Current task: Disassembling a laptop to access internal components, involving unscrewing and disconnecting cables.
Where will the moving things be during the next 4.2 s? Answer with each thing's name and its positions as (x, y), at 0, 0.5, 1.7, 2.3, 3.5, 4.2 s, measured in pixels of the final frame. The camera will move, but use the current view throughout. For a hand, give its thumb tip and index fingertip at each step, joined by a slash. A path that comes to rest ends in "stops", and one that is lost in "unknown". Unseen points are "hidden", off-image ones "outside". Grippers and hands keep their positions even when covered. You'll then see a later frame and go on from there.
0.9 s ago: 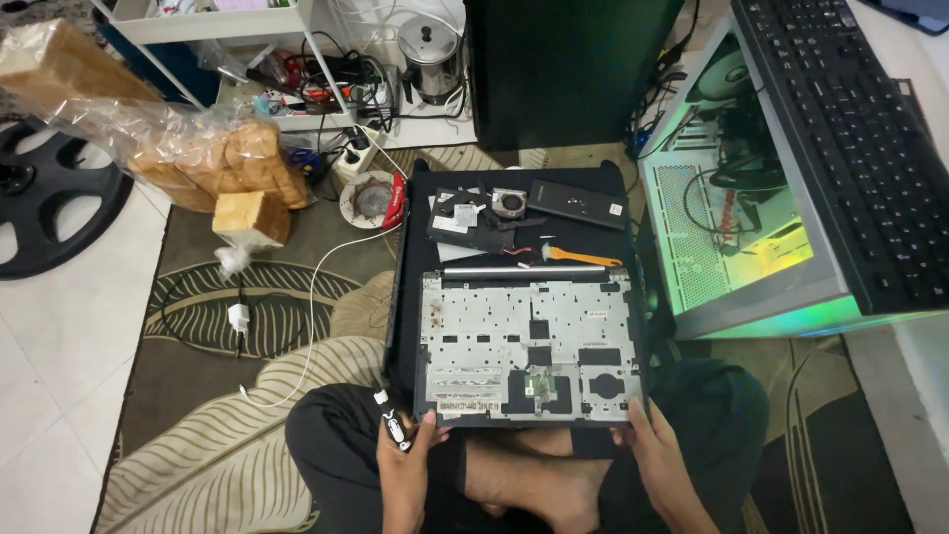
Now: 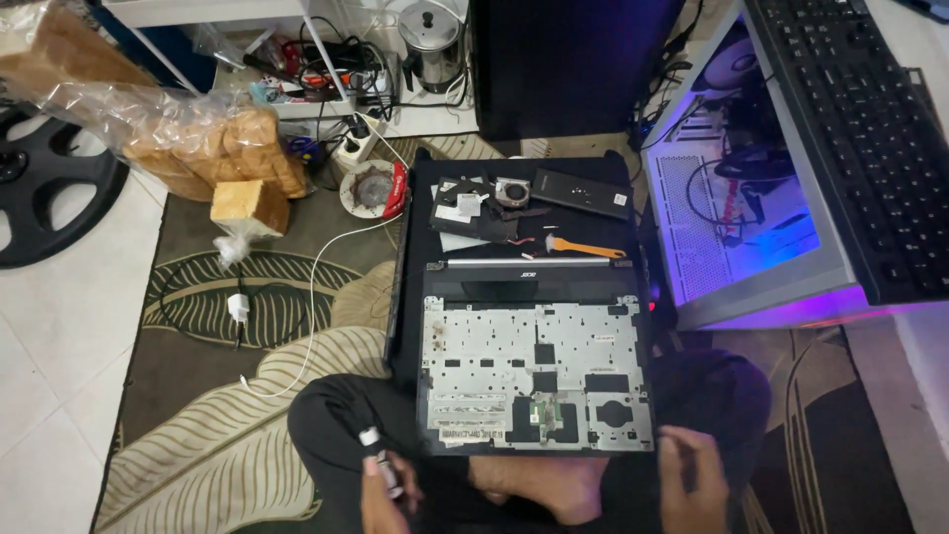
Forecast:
black and white screwdriver: (381, 463) (571, 454) (560, 288) stops
small orange-handled brush: (584, 248) (584, 248) (567, 249) (578, 242) (657, 396) (659, 392)
left hand: (370, 462)/(399, 464) (500, 466)/(505, 444) (461, 419)/(427, 379) (442, 408)/(426, 383) (427, 401)/(427, 385) (442, 376)/(506, 342)
right hand: (670, 444)/(664, 431) (582, 442)/(560, 452) (569, 260)/(569, 250) (590, 239)/(589, 248) (614, 406)/(641, 387) (652, 398)/(639, 385)

